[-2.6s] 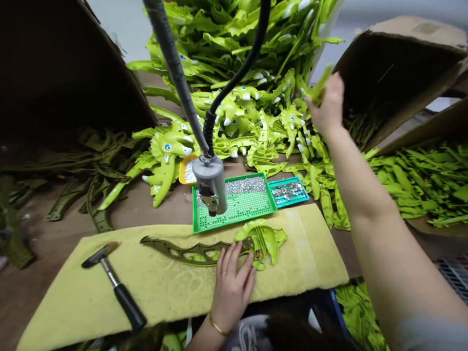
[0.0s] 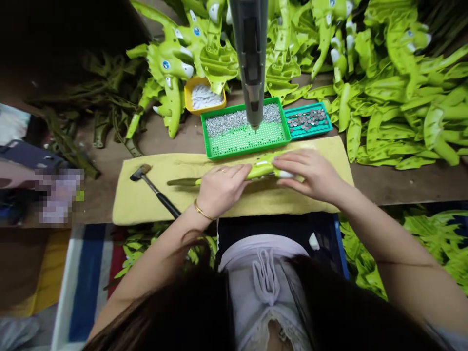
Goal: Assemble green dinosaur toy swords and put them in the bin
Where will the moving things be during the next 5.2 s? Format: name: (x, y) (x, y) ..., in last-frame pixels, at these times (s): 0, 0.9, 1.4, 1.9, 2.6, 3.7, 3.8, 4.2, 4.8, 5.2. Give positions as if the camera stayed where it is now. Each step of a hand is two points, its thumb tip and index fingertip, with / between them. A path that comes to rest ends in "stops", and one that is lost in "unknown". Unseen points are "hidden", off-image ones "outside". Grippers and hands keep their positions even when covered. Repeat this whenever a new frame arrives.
olive openwork blade: (192, 182) (191, 174) (213, 170) (216, 167) (223, 173) (197, 165) (196, 164) (193, 165) (184, 166) (188, 177)
green dinosaur head shell with blue eye: (265, 164) (272, 175) (278, 172) (283, 162) (289, 168) (276, 173) (275, 172) (276, 170) (272, 166) (269, 168)
olive openwork blade: hidden hidden outside (444, 136) (418, 120) (377, 135) (380, 135) (376, 128) (362, 100) (379, 81)
olive handle cover: hidden hidden hidden hidden hidden hidden hidden (279, 84) (397, 96) (302, 151)
left hand: (243, 180)/(243, 168) (211, 190)/(228, 182) (274, 168)/(268, 140) (290, 173)/(285, 150) (297, 181)/(289, 158) (276, 182)/(280, 165) (275, 182)/(280, 165) (277, 179)/(280, 162) (281, 171)/(283, 153) (289, 167)/(288, 150)
right hand: (289, 176)/(283, 159) (397, 33)/(394, 25) outside outside (328, 153)/(310, 153) (287, 63)/(290, 66) (285, 60)/(288, 65) (280, 64)/(279, 58) (402, 93)/(409, 89) (296, 159)/(302, 138)

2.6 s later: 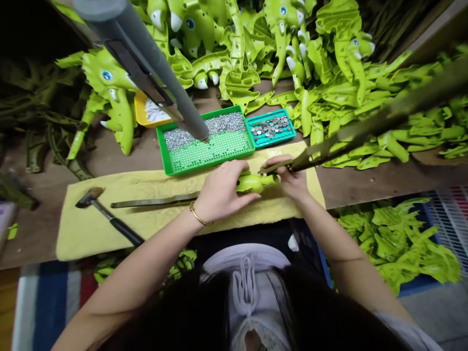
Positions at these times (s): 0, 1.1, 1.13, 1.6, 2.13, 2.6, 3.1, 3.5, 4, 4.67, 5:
olive openwork blade: (167, 200) (143, 194) (142, 193) (138, 195) (125, 196) (127, 208) (117, 225) (133, 215) hidden hidden hidden
green dinosaur head shell with blue eye: (250, 182) (238, 187) (237, 187) (239, 184) (234, 180) (232, 182) (226, 189) (230, 188) (218, 190) (218, 185) (219, 196)
olive openwork blade: (358, 132) (330, 144) (332, 144) (328, 137) (312, 110) (323, 91) (308, 94) (340, 101) (303, 94) (290, 106) (296, 111)
olive handle cover: hidden hidden hidden (241, 91) (346, 103) (263, 163) (262, 158) (265, 176) (252, 162) (249, 163) (251, 172)
small green curved cover: hidden hidden hidden hidden hidden hidden hidden hidden hidden (284, 167) (291, 182)
left hand: (259, 195)/(249, 171) (238, 198)/(243, 178) (238, 198)/(243, 178) (239, 194)/(244, 175) (243, 185)/(247, 164) (251, 180)/(251, 160) (249, 187)/(248, 165) (246, 204)/(245, 164) (269, 173)/(258, 163) (276, 150)/(266, 156) (276, 160)/(261, 165)
right hand: (282, 166)/(270, 165) (244, 69)/(249, 72) (243, 66)/(247, 71) (237, 70)/(237, 64) (349, 100)/(356, 96) (257, 171)/(260, 149) (256, 170)/(278, 139) (238, 185)/(243, 178) (290, 154)/(296, 155) (284, 172)/(297, 144) (284, 188)/(294, 165)

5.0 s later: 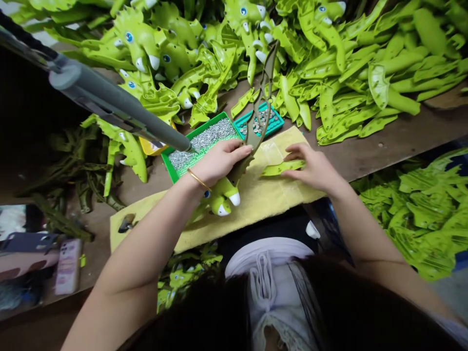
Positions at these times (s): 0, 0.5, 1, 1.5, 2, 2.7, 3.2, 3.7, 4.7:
olive openwork blade: hidden (164, 226) (155, 223) (183, 210) hidden hidden hidden (153, 217) (154, 219)
green dinosaur head shell with blue eye: (216, 197) (238, 202) (231, 203) (216, 183) (225, 179) (211, 181) (214, 207) (210, 213) (217, 212)
olive openwork blade: (263, 98) (285, 103) (280, 110) (280, 105) (280, 111) (275, 141) (264, 148) (268, 157) (273, 148)
olive handle cover: (240, 168) hidden hidden hidden hidden hidden hidden hidden (237, 196)
small green curved cover: (283, 168) (284, 143) (275, 140) (274, 133) (277, 133) (273, 150) (262, 158) (264, 167) hidden
small green curved cover: hidden hidden hidden hidden hidden (405, 84) (376, 110) (300, 153) (257, 177)
left hand: (259, 150)/(249, 159) (272, 161)/(264, 131) (268, 162)/(264, 135) (262, 164)/(256, 138) (269, 164)/(257, 149) (266, 166)/(258, 161) (254, 176)/(250, 169) (255, 188)/(253, 183) (258, 188)/(259, 183)
right hand: (276, 175)/(283, 150) (295, 126)/(285, 124) (287, 123)/(276, 123) (261, 152)/(263, 151) (267, 150)/(266, 151) (392, 62)/(405, 53) (360, 107)/(360, 101) (296, 155)/(287, 152) (256, 189)/(246, 175)

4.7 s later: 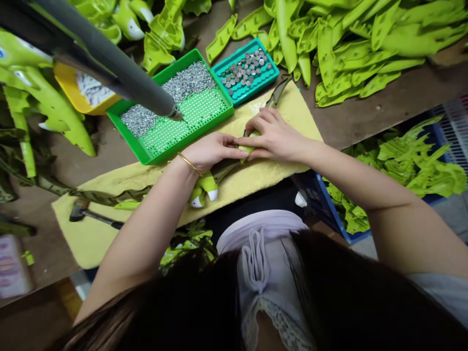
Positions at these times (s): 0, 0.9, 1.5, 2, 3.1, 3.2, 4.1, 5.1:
olive openwork blade: (110, 199) (129, 177) (75, 198) (53, 201) (60, 198) (60, 197) (69, 191) (66, 197)
green dinosaur head shell with blue eye: (201, 187) (202, 181) (167, 187) (161, 184) stops
olive openwork blade: (269, 105) (284, 94) (255, 130) (222, 134) (222, 127) (222, 129) (215, 129) (212, 127)
olive handle cover: (225, 168) hidden hidden hidden hidden hidden hidden (211, 159)
small green curved cover: (249, 144) (262, 134) (247, 152) (225, 146) (225, 144) (225, 145) (219, 144) (214, 146)
grey electric screwdriver: (99, 57) (99, 57) (99, 57) outside outside (241, 36) (203, 18) (219, 131)
left hand: (251, 157)/(251, 152) (255, 157)/(245, 147) (254, 170)/(239, 134) (215, 168)/(217, 153) (218, 167)/(216, 151) (219, 167)/(216, 151) (214, 168)/(209, 157) (206, 166)/(208, 155)
right hand: (247, 158)/(234, 143) (275, 106)/(279, 131) (255, 109)/(274, 125) (51, 56)/(28, 11) outside (208, 19)/outside (165, 4)/outside (190, 166)/(178, 131)

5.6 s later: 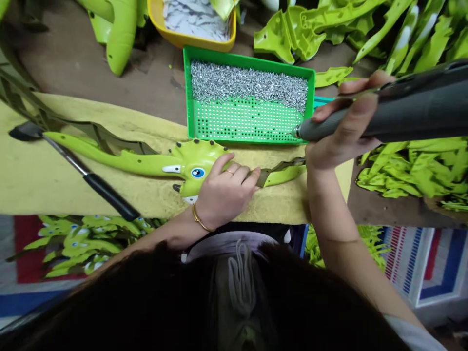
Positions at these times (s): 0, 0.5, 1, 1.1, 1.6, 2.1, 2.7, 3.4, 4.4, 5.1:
olive openwork blade: (84, 127) (84, 127) (83, 131) (79, 129) (82, 128) (62, 137) (90, 138) (106, 130) (93, 126) (85, 124)
green dinosaur head shell with blue eye: (195, 170) (195, 167) (195, 169) (196, 168) (197, 170) (201, 170) (220, 170) (224, 168) stops
olive openwork blade: (292, 163) (294, 161) (290, 164) (289, 164) (285, 167) (289, 174) (308, 169) (333, 163) hidden (325, 162)
olive handle cover: (262, 178) (263, 176) (263, 179) (264, 178) (250, 179) (253, 182) (259, 181) (270, 179) (264, 180) (272, 180)
small green curved cover: (285, 175) (289, 174) (272, 182) (272, 182) (282, 178) (284, 186) (287, 185) (290, 183) hidden hidden
grey electric screwdriver: (395, 109) (403, 135) (375, 185) (381, 177) (400, 95) (381, 107) (370, 244) (393, 90) hidden (371, 89)
left hand: (257, 184)/(260, 170) (258, 184)/(261, 172) (257, 182)/(260, 171) (258, 181)/(261, 171) (174, 185)/(164, 177) (203, 193)/(187, 184) (220, 192)/(203, 183) (223, 190)/(206, 182) stops
right hand: (375, 84)/(381, 68) (427, 122)/(426, 90) (313, 194)/(325, 153) (326, 184)/(337, 137) (336, 100)/(343, 71) (340, 97)/(346, 82) (295, 234)/(310, 202) (331, 88)/(322, 64) unknown

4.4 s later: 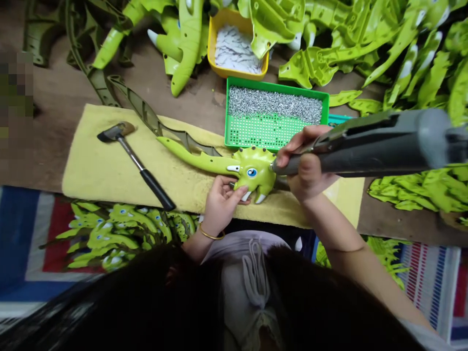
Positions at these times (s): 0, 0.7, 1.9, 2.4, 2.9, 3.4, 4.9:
olive openwork blade: (172, 134) (168, 132) (169, 144) (175, 141) (179, 146) (176, 149) (180, 148)
green dinosaur head shell with blue eye: (251, 172) (251, 171) (255, 173) (255, 174) (253, 176) (246, 173) (250, 183)
olive openwork blade: hidden (339, 168) hidden (345, 172) (336, 172) hidden (328, 178)
olive handle cover: (282, 183) (290, 183) hidden (288, 185) (296, 184) (305, 183) (303, 188)
small green curved cover: hidden hidden hidden (337, 181) (329, 182) (330, 181) (323, 189)
grey electric screwdriver: hidden (375, 112) (387, 213) (353, 106) (374, 146) hidden (283, 141)
left hand: (250, 187)/(235, 183) (251, 187)/(236, 183) (257, 201)/(240, 185) (254, 200)/(245, 186) (259, 201)/(250, 186) (258, 200)/(249, 187) (215, 168)/(206, 161)

